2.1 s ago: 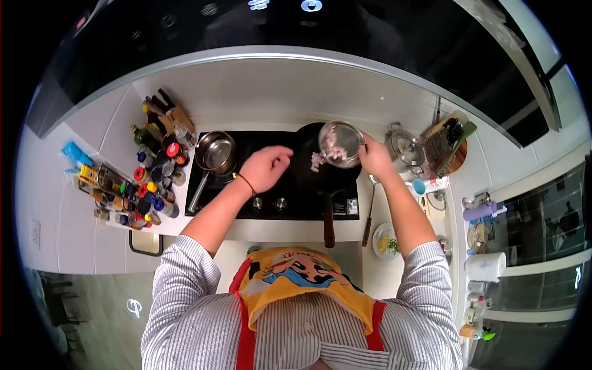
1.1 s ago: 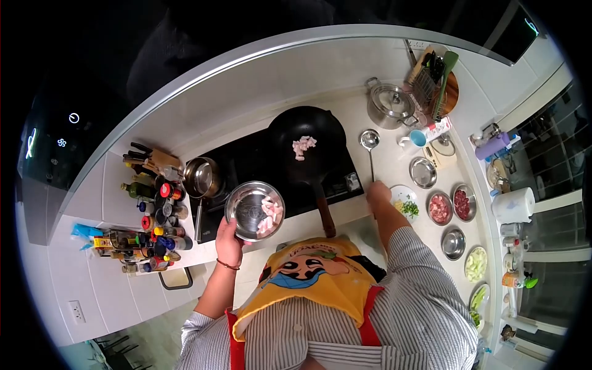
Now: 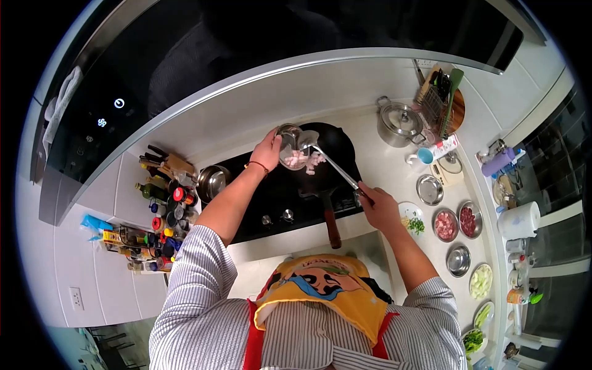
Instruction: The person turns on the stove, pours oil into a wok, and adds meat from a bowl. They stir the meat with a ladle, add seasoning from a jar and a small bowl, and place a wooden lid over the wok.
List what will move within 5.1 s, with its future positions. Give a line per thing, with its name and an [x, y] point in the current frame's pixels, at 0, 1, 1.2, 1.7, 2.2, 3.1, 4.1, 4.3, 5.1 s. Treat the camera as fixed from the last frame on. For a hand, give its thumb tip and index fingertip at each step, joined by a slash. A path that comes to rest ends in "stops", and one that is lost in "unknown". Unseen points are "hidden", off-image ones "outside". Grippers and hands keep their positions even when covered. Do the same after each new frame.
small steel bowl: [292, 147] [294, 144] [295, 141] [280, 143] [394, 253] [438, 309] hidden hidden hidden
steel ladle with wooden handle: [335, 166] [332, 169] [328, 172] [353, 166] [452, 263] [477, 318] [323, 176] [319, 178] [328, 164]
pale pink meat pieces: [299, 160] [315, 164] [315, 164] [315, 164] [315, 164] [315, 164] [313, 164] [312, 166] [310, 162]
left hand: [279, 137]/[278, 128] [285, 138]/[281, 127] [285, 137]/[280, 125] [269, 141]/[266, 131] [380, 243]/[385, 231] [427, 301]/[426, 298] [258, 320]/[256, 320] [250, 303]/[251, 302] [264, 301]/[265, 300]
right hand: [364, 198]/[363, 184] [357, 201]/[355, 186] [352, 203]/[350, 189] [371, 205]/[373, 191] [421, 300]/[425, 289] [452, 355]/[457, 344] [347, 196]/[345, 187] [347, 194]/[343, 184] [354, 183]/[348, 174]

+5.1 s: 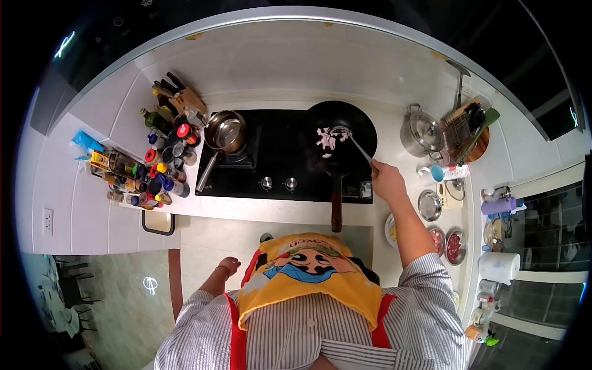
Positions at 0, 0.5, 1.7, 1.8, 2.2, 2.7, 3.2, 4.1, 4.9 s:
right hand: [376, 175]/[373, 164] [379, 173]/[377, 162] [392, 187]/[385, 175] [391, 187]/[383, 175] [386, 182]/[379, 170] [382, 183]/[374, 170] [382, 176]/[377, 167] [379, 183]/[374, 176] [374, 170]/[373, 163]

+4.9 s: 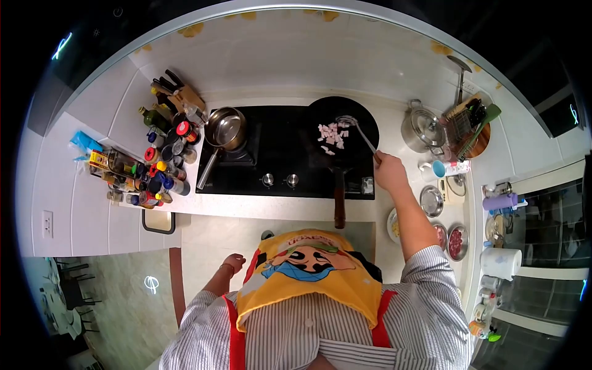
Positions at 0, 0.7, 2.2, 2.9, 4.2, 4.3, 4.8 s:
steel ladle with wooden handle: [364, 137] [352, 148] [362, 152] [365, 140] [346, 145] [343, 147] [323, 150]
pale pink meat pieces: [332, 136] [329, 140] [334, 145] [334, 141] [322, 141] [318, 143] [306, 139]
left hand: [245, 259]/[244, 258] [244, 259]/[242, 258] [245, 259]/[243, 257] [244, 256]/[242, 255] [241, 261]/[241, 258] [235, 260]/[235, 256] [207, 253]/[208, 253]
right hand: [377, 166]/[376, 158] [373, 170]/[369, 159] [387, 176]/[382, 163] [386, 167]/[382, 156] [369, 172]/[367, 161] [366, 177]/[364, 165] [340, 177]/[341, 167]

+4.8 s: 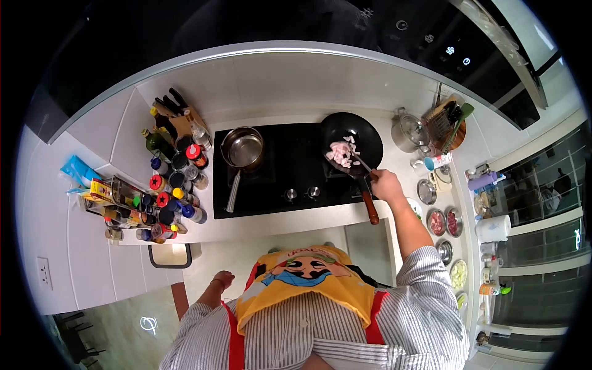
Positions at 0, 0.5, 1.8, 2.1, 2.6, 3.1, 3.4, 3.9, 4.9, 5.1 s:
steel ladle with wooden handle: [359, 160] [371, 151] [370, 155] [360, 152] [367, 148] [369, 163] [369, 152] [380, 154] [373, 156] [371, 151]
right hand: [377, 180]/[375, 173] [382, 173]/[380, 169] [384, 175]/[383, 172] [375, 172]/[375, 167] [375, 170]/[376, 165] [388, 180]/[386, 175] [379, 170]/[378, 164] [392, 174]/[392, 171] [388, 178]/[386, 174] [380, 171]/[379, 167]

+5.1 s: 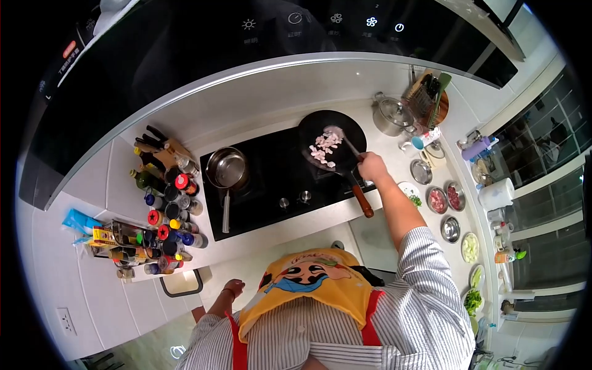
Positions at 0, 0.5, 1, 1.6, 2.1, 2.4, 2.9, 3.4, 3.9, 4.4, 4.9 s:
steel ladle with wooden handle: [350, 145] [352, 151] [352, 156] [344, 154] [352, 139] [351, 151] [373, 144] [383, 154] [373, 155] stops
glass seasoning jar: hidden hidden hidden hidden hidden hidden hidden hidden hidden [201, 213] [184, 210]
left hand: [245, 287]/[244, 285] [247, 294]/[247, 294] [245, 288]/[244, 287] [245, 284]/[245, 283] [243, 291]/[244, 288] [245, 290]/[245, 286] [247, 288]/[246, 286] [362, 202]/[362, 206] [375, 201]/[372, 205] [356, 208]/[353, 211] [169, 214]/[168, 211]
right hand: [362, 163]/[361, 159] [372, 167]/[372, 164] [378, 168]/[374, 165] [366, 165]/[362, 161] [366, 159]/[365, 155] [375, 161]/[372, 158] [399, 164]/[399, 159] [409, 165]/[410, 161] [396, 167]/[396, 162] [410, 223]/[404, 219] [370, 246]/[360, 242]

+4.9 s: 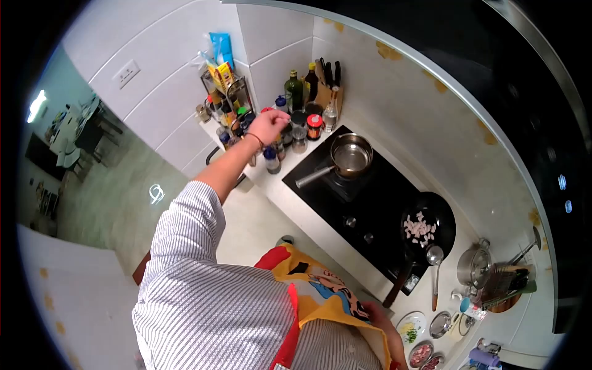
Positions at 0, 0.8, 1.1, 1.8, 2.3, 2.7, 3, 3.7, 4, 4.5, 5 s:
glass seasoning jar: [297, 136] [287, 119] [289, 104] [402, 358] outside outside [413, 367] [413, 358] [412, 340] [368, 293] [353, 282]
black jar lid: hidden hidden [288, 98] [399, 358] [391, 369] outside outside outside hidden hidden hidden
small black seasoning spoon: hidden hidden hidden hidden outside outside [410, 360] [409, 357] [417, 340] [459, 247] [458, 234]
left hand: [286, 124]/[287, 123] [286, 133]/[285, 117] [286, 111]/[289, 91] [377, 358]/[419, 334] outside/[441, 355] outside/[437, 361] [395, 369]/[432, 353] [395, 360]/[432, 341] [393, 344]/[429, 319] [354, 306]/[381, 265] [344, 294]/[362, 249]
right hand: [357, 321]/[357, 310] [298, 296]/[301, 294] [315, 302]/[316, 304] [394, 362]/[399, 360] [391, 368]/[395, 368] outside [411, 369]/[413, 368] [416, 360]/[416, 357] [427, 346]/[425, 344] [464, 256]/[462, 256] [464, 241]/[463, 241]

